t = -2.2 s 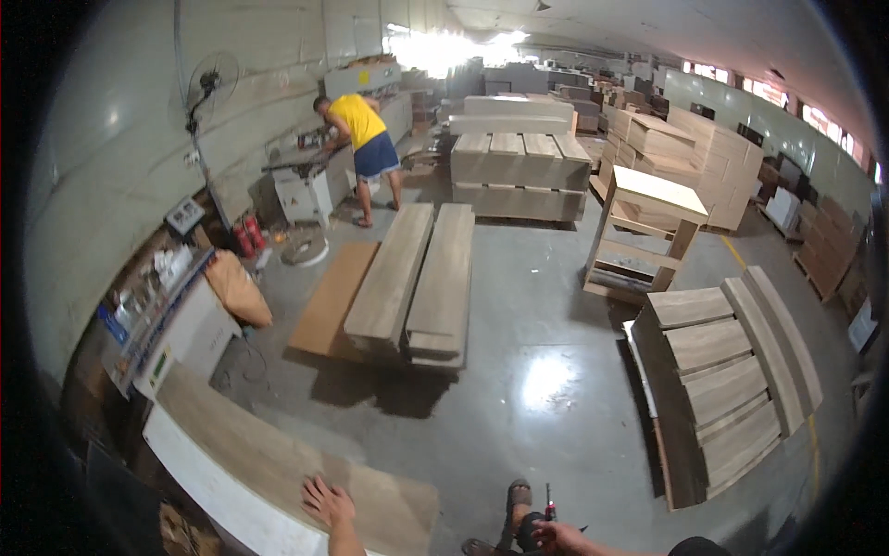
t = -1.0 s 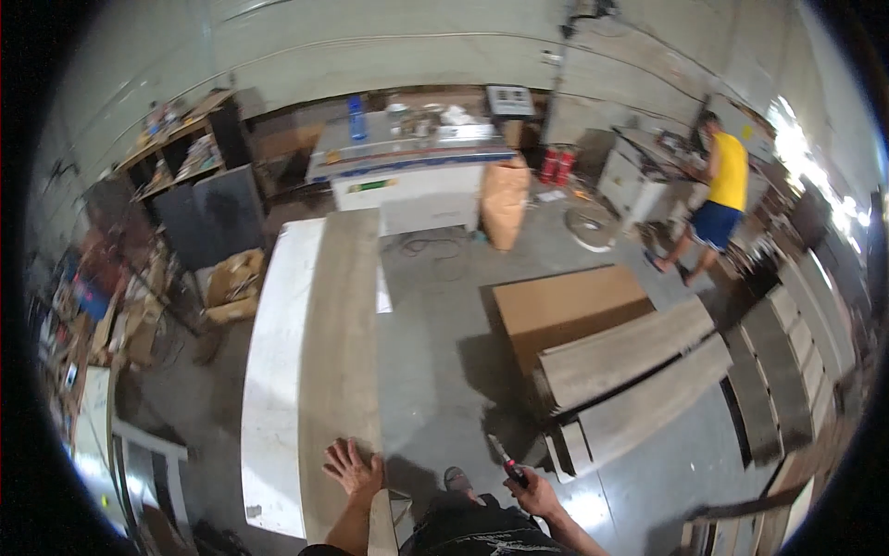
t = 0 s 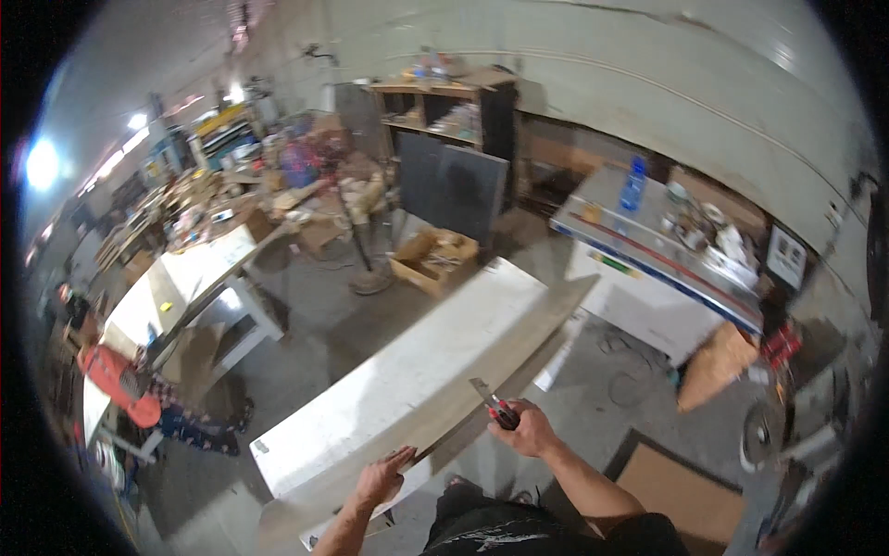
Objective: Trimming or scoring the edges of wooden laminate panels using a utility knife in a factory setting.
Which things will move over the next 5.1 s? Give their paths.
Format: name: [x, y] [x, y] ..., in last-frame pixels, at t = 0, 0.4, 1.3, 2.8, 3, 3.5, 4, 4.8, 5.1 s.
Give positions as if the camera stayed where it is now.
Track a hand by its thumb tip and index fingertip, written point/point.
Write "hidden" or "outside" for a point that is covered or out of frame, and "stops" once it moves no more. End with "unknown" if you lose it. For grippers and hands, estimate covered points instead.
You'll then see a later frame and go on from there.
long grey-brown laminate panel: [447, 414] [394, 415] [244, 376] [489, 433] [481, 442] [470, 429] [449, 448] [437, 457] [430, 452]
red and black utility knife: [500, 410] [385, 395] [472, 318] [546, 433] [534, 449] [520, 454] [494, 487] [391, 547] [392, 536]
left hand: [401, 473]/[413, 447] [359, 429]/[354, 422] [293, 416]/[234, 430] [360, 463]/[356, 478] [352, 461]/[345, 477] [351, 464]/[337, 450] [333, 483]/[323, 468] [318, 500]/[315, 478] [317, 494]/[317, 472]
right hand: [492, 424]/[497, 410] [388, 403]/[381, 388] [451, 349]/[462, 334] [553, 412]/[536, 417] [541, 428]/[527, 435] [514, 437]/[520, 438] [482, 476]/[493, 475] [375, 536]/[381, 539] [376, 527]/[387, 530]

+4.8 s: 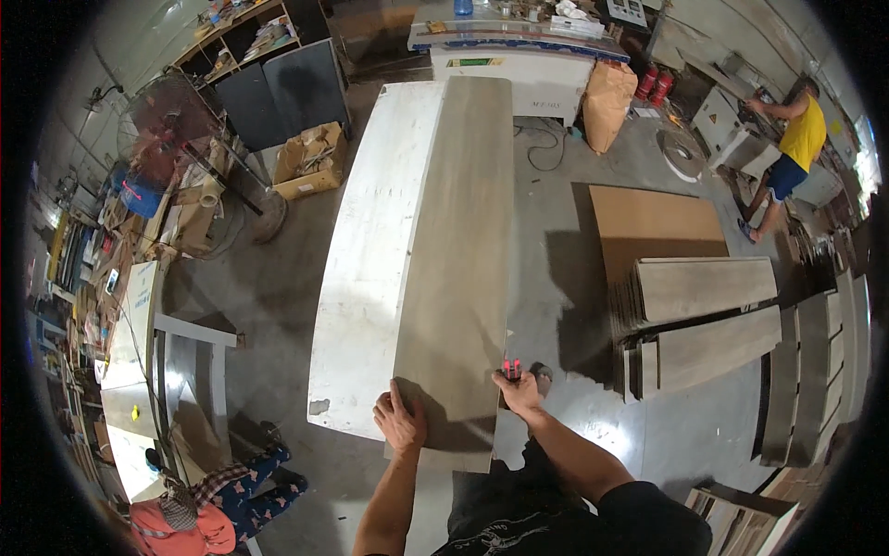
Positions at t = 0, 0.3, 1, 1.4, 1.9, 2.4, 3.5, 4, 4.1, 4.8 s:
long grey-brown laminate panel: [456, 257] [447, 255] [457, 282] stops
red and black utility knife: [511, 368] [502, 354] [498, 472] [493, 471] [498, 427] [504, 396] [506, 246] [504, 153] [502, 156] [504, 167]
left hand: [414, 401]/[389, 381] [408, 391]/[386, 368] [407, 376]/[386, 356] [405, 375]/[385, 356] [408, 380]/[389, 360] [411, 380]/[391, 360] [411, 394]/[389, 368] [406, 396]/[385, 378] [405, 395]/[384, 380] [441, 165]/[421, 153]
right hand: [490, 372]/[495, 373] [483, 359]/[492, 357] [494, 476]/[497, 464] [486, 476]/[496, 463] [491, 428]/[497, 421] [497, 396]/[503, 390] [502, 246]/[509, 244] [499, 152]/[506, 156] [498, 152]/[504, 157] [499, 164]/[504, 167]

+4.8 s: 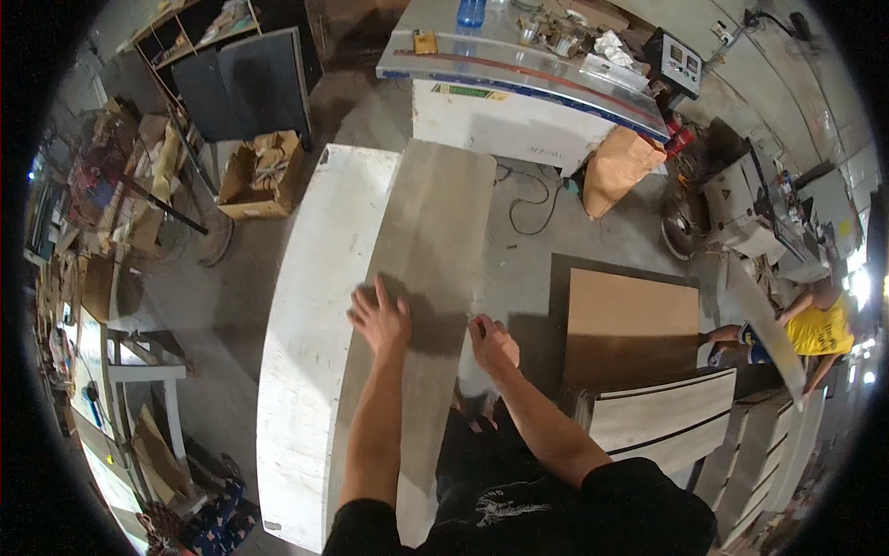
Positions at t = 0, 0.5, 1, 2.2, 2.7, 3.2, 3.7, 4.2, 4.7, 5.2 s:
red and black utility knife: [478, 325] [493, 300] [504, 211] [509, 168] [515, 163] [435, 139] [475, 156] [460, 145] [427, 123] [415, 139]
left hand: [396, 303]/[372, 280] [400, 282]/[377, 262] [399, 283]/[377, 261] [398, 292]/[373, 276] [417, 190]/[389, 188] [419, 182]/[394, 180] stops
right hand: [472, 324]/[478, 321] [482, 308]/[487, 307] [499, 206]/[504, 208] [507, 169]/[508, 163] [514, 167]/[509, 159] [435, 141]/[431, 139] [473, 153]/[474, 157] [458, 144]/[459, 147] [422, 142]/[426, 142] [412, 146]/[409, 150]

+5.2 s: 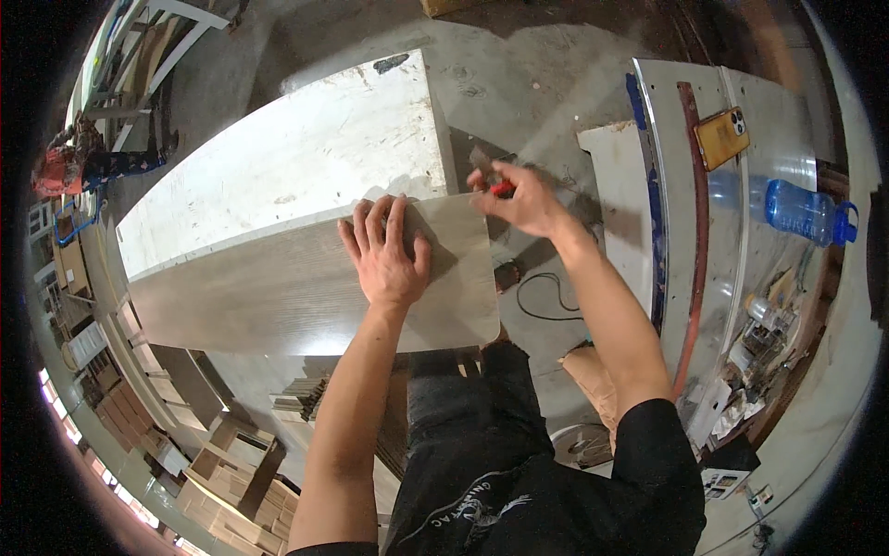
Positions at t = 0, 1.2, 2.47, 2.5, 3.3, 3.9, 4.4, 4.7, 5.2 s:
red and black utility knife: [497, 183] [509, 197] hidden hidden [538, 345] [396, 420] [395, 432] [473, 411] [486, 355]
left hand: [416, 237]/[400, 197] [417, 235]/[401, 195] [416, 235]/[400, 195] [414, 234]/[398, 195] [417, 227]/[401, 186] [422, 224]/[409, 181] [443, 233]/[419, 185] [459, 235]/[433, 184] [426, 222]/[409, 180]
right hand: [473, 188]/[479, 178] [495, 181]/[496, 185] [519, 324]/[497, 312] [519, 313]/[499, 299] [505, 335]/[502, 319] [413, 399]/[417, 382] [410, 411]/[401, 403] [494, 396]/[482, 387] [471, 353]/[490, 346]

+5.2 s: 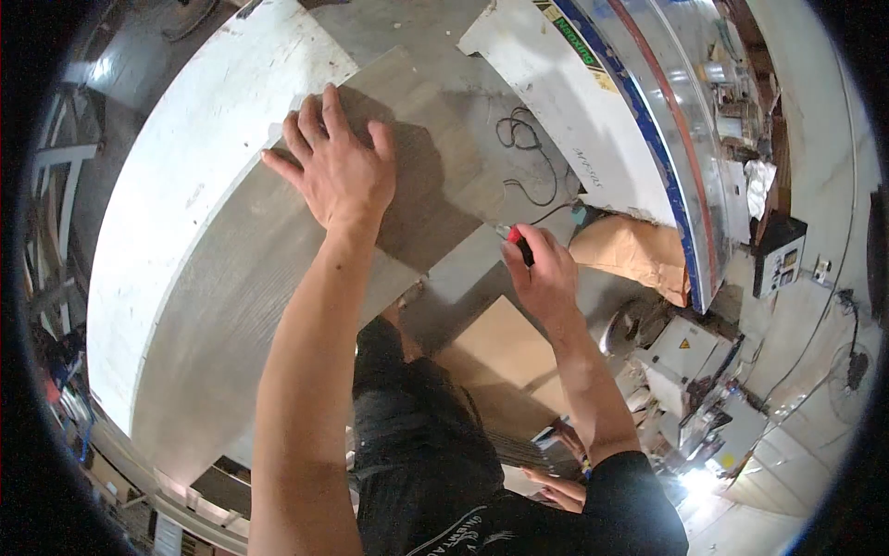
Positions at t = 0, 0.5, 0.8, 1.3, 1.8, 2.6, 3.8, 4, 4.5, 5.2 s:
red and black utility knife: [518, 240] [516, 229] [524, 222] [518, 215] [524, 217] [520, 189] [571, 208] [531, 227] [490, 246] hidden
right hand: [501, 246]/[514, 231] [506, 230]/[517, 217] [510, 229]/[523, 215] [507, 219]/[519, 206] [511, 218]/[523, 204] [509, 194]/[519, 181] [514, 199]/[504, 177] [491, 208]/[485, 189] [463, 251]/[465, 228] [350, 351]/[350, 335]

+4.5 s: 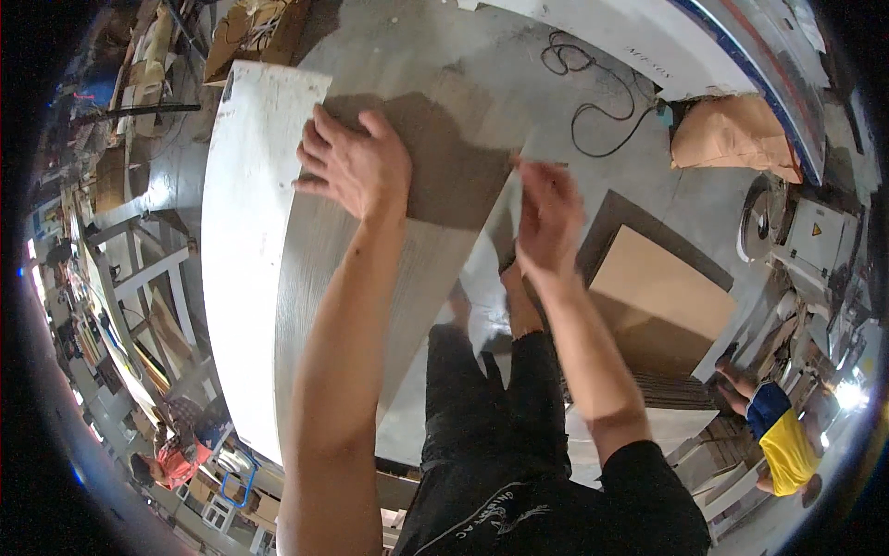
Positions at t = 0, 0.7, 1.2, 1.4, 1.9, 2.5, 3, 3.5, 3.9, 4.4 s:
red and black utility knife: [553, 174] hidden hidden hidden hidden [362, 490] hidden hidden hidden [359, 502]
left hand: [365, 112]/[313, 109] [340, 313]/[324, 276] [316, 426]/[298, 406] [316, 428]/[298, 409] [314, 429]/[298, 416] [297, 433]/[281, 420] [263, 412]/[248, 395] unknown
right hand: [528, 190]/[516, 165] [454, 327]/[448, 312] [417, 384]/[402, 377] [388, 432]/[373, 429] [377, 463]/[371, 458] [346, 489]/[337, 486] [341, 477]/[337, 475] [315, 474]/[308, 470] [331, 486]/[328, 479] [358, 495]/[360, 486]

